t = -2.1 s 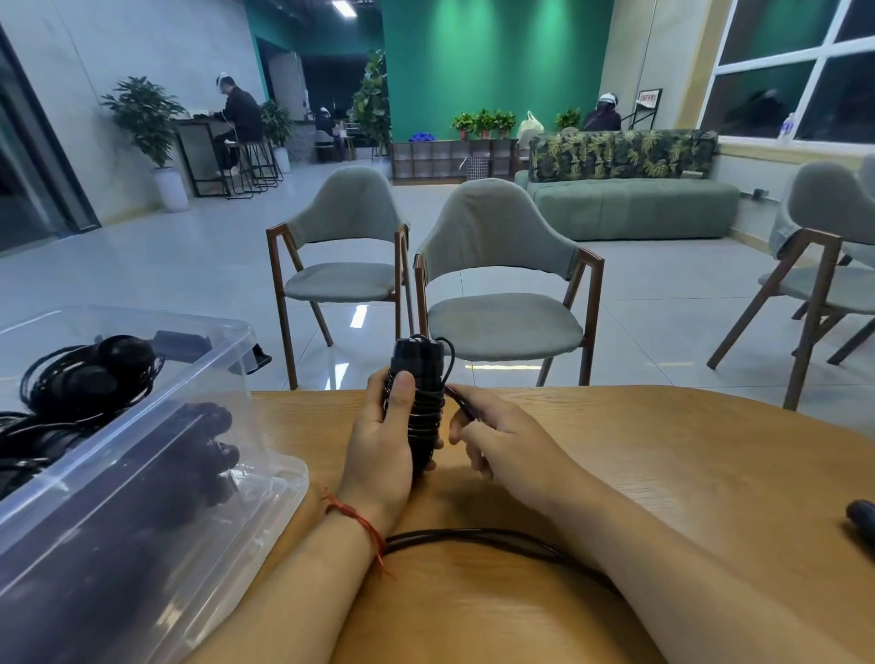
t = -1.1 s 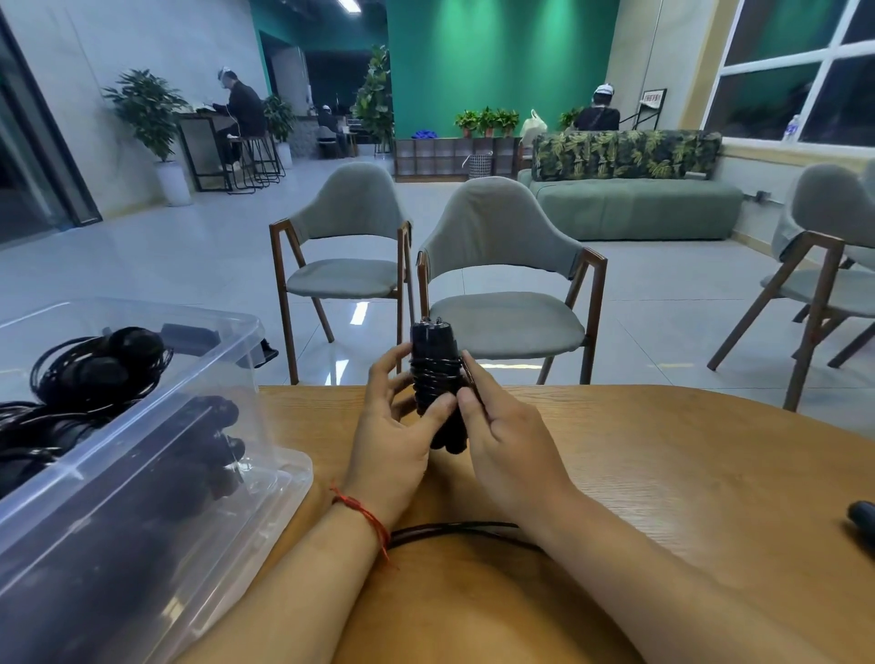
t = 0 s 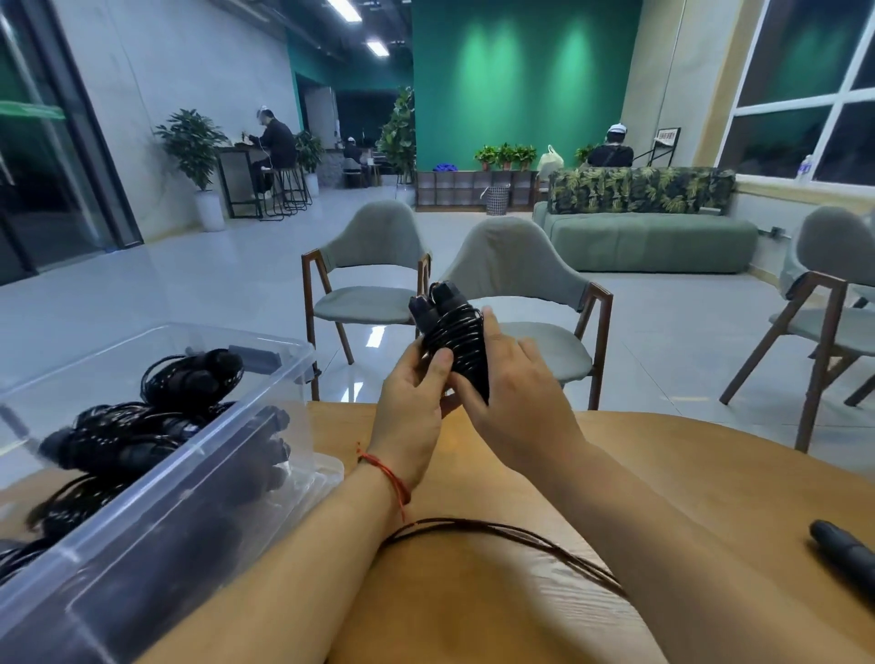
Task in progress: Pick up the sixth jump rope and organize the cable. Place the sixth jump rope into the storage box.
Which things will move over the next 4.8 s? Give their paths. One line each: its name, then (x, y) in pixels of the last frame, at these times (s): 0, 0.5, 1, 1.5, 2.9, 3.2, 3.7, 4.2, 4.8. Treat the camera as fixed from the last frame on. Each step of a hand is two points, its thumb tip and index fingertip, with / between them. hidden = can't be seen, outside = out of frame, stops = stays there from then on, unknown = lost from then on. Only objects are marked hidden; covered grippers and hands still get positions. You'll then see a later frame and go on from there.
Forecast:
black jump rope with foam handles: (453, 335) (334, 270) outside outside (1, 464) (27, 437) outside stops
black jump rope with foam handles: (520, 535) (520, 535) (520, 535) (520, 535) (520, 535) (520, 535) (520, 535) (520, 535) outside
left hand: (441, 352)/(451, 335) (325, 298)/(337, 260) outside outside outside/(11, 443) (6, 447)/(45, 419) (303, 438)/(328, 414) (478, 560)/(483, 535) (393, 528)/(401, 541)
right hand: (455, 370)/(488, 307) (359, 326)/(402, 218) outside outside/(98, 494) outside/(74, 432) (31, 458)/(121, 415) (374, 424)/(411, 375) (610, 568)/(605, 535) (577, 618)/(576, 501)

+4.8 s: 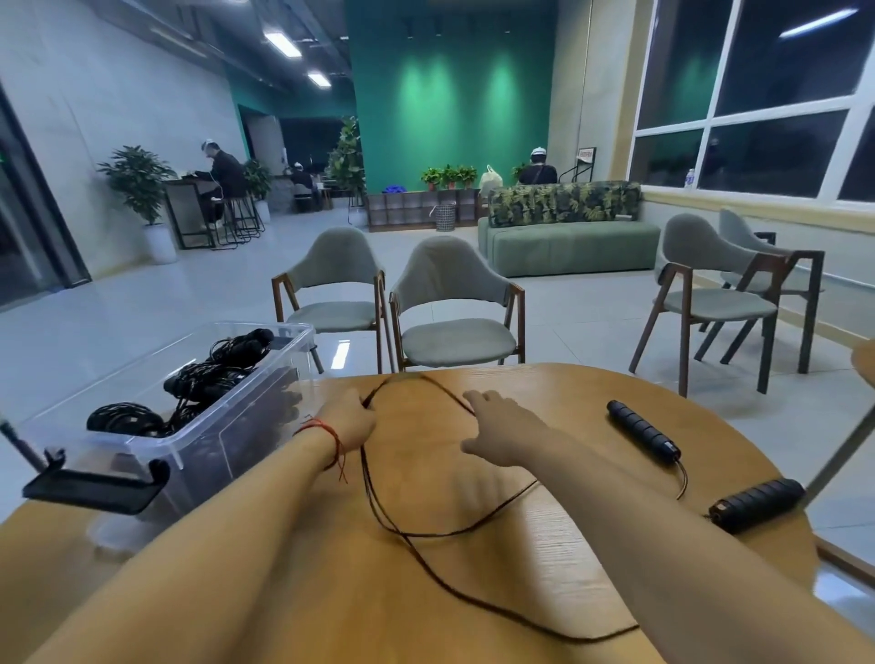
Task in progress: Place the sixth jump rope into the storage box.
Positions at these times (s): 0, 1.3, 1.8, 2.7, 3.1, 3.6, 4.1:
black jump rope with foam handles: (513, 496) (535, 477) (531, 478) (473, 559) (469, 463) (451, 414) (485, 440)
left hand: (367, 414)/(372, 422) (467, 485)/(461, 469) (425, 471)/(447, 475) (302, 550)/(308, 543) (344, 408)/(351, 416) (368, 328)/(373, 331) (383, 365)/(377, 352)
right hand: (465, 444)/(466, 394) (501, 455)/(504, 457) (511, 452)/(497, 454) (408, 485)/(403, 486) (385, 446)/(387, 444) (453, 336)/(452, 320) (443, 415)/(453, 412)

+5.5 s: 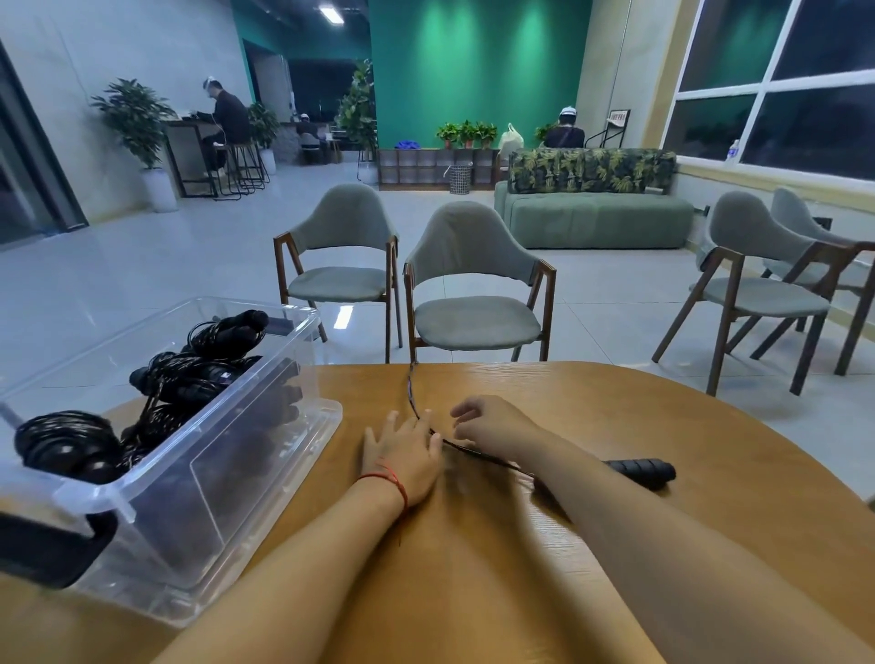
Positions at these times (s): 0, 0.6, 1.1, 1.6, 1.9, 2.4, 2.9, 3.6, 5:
black jump rope with foam handles: (574, 472) (526, 481) (461, 437) (452, 430) (450, 431) (487, 397) (484, 393) (473, 402) (451, 401)
left hand: (436, 430)/(429, 408) (428, 423)/(421, 420) (453, 413)/(451, 396) (436, 400)/(437, 384) (437, 397)/(437, 374) (450, 400)/(465, 428) (478, 430)/(480, 438) (491, 446)/(459, 372) (458, 435)/(435, 382)
right hand: (452, 435)/(448, 416) (471, 461)/(479, 446) (452, 395)/(439, 383) (444, 405)/(436, 380) (443, 392)/(437, 388) (499, 358)/(485, 365) (500, 356)/(490, 360) (486, 362)/(470, 368) (465, 369)/(449, 370)

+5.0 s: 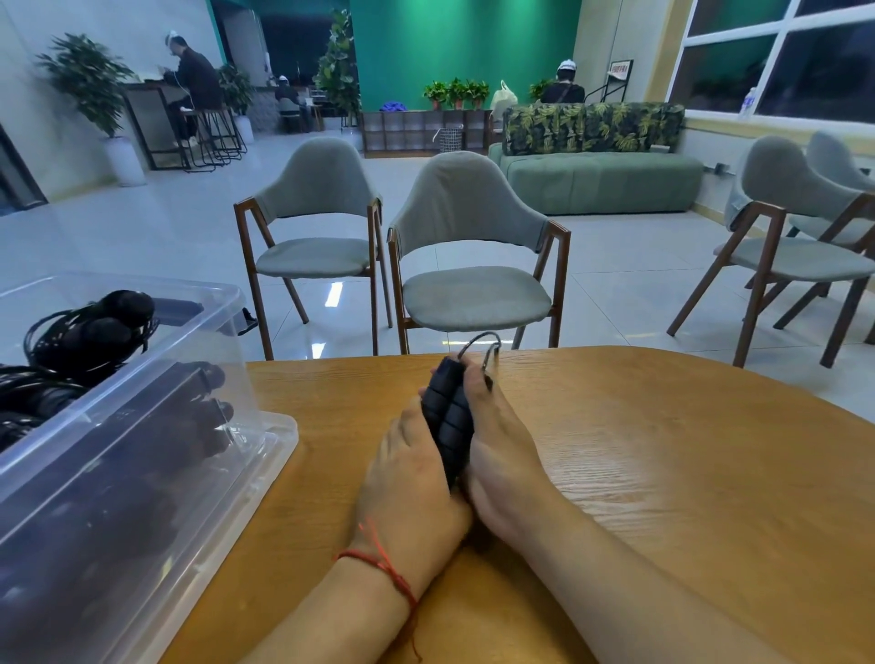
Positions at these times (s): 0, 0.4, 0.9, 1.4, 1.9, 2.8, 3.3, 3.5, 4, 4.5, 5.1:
black jump rope with foam handles: (451, 418) (420, 418) (402, 392) (362, 402) (342, 386) (404, 399) (464, 451) (492, 481) (454, 441) (334, 391) (368, 392)
left hand: (463, 465)/(426, 389) (394, 468)/(403, 402) (434, 413)/(426, 411) (371, 373)/(391, 378) (355, 363)/(351, 373) (396, 381)/(407, 361) (482, 448)/(474, 439) (471, 462)/(469, 479) (423, 432)/(455, 410) (315, 385)/(353, 384) (345, 387)/(357, 368)
right hand: (471, 370)/(446, 370) (464, 381)/(484, 381) (482, 382)/(463, 416) (418, 439)/(432, 472) (490, 411)/(519, 431) (413, 412)/(441, 418) (430, 426)/(464, 437) (440, 436)/(474, 439) (467, 430)/(464, 431) (410, 449)/(404, 445) (394, 444)/(408, 447)

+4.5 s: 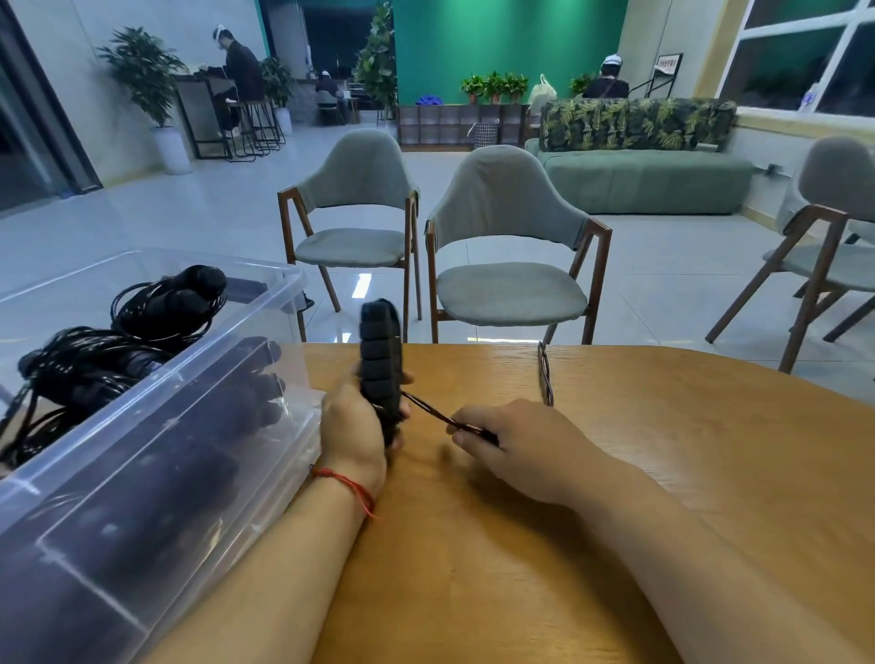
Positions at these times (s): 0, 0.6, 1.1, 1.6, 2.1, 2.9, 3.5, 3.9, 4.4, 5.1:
black jump rope with foam handles: (383, 372) (417, 375) (509, 443) (538, 481) (465, 386) (403, 366) (499, 429) (518, 446) (531, 464) (404, 368)
left hand: (365, 366)/(400, 367) (393, 369)/(404, 353) (499, 417)/(513, 431) (557, 525)/(538, 406) (484, 409)/(476, 380) (425, 351)/(410, 364) (549, 456)/(510, 398) (526, 471)/(517, 426) (543, 501)/(527, 395) (414, 362)/(423, 370)
right hand: (455, 432)/(448, 429) (446, 424)/(459, 429) (491, 389)/(502, 390) (517, 430)/(538, 445) (494, 399)/(497, 433) (477, 407)/(497, 418) (491, 388)/(504, 401) (493, 404)/(515, 411) (509, 414)/(527, 421) (486, 381)/(495, 390)

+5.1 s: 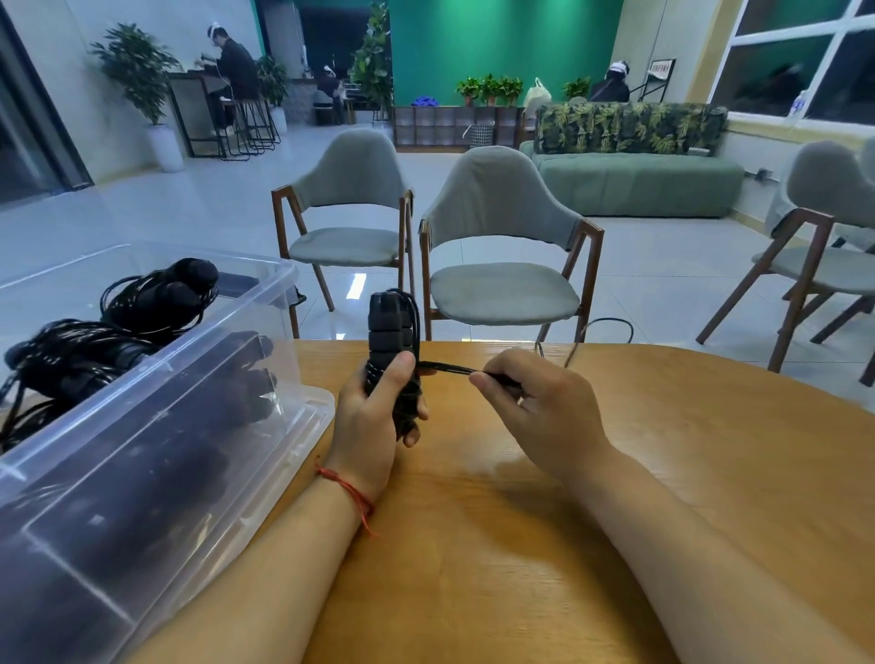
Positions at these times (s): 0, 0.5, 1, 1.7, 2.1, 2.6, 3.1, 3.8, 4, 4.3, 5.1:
black jump rope with foam handles: (395, 363) (380, 360) (410, 361) (422, 367) (458, 403) (508, 447) (443, 373) (386, 356) (398, 362) (439, 378) (454, 391)
left hand: (405, 356)/(414, 365) (402, 351)/(398, 354) (441, 360)/(413, 351) (462, 377)/(426, 381) (490, 416)/(466, 391) (518, 479)/(510, 397) (459, 387)/(458, 363) (412, 358)/(385, 352) (420, 367)/(382, 333) (474, 390)/(428, 341) (481, 404)/(456, 365)
right hand: (477, 376)/(486, 385) (459, 409)/(459, 412) (489, 344)/(500, 350) (479, 368)/(499, 385) (468, 361)/(486, 373) (497, 369)/(512, 377) (473, 370)/(467, 407) (464, 380)/(481, 405) (464, 367)/(480, 406) (478, 379)/(504, 416) (476, 360)/(504, 396)

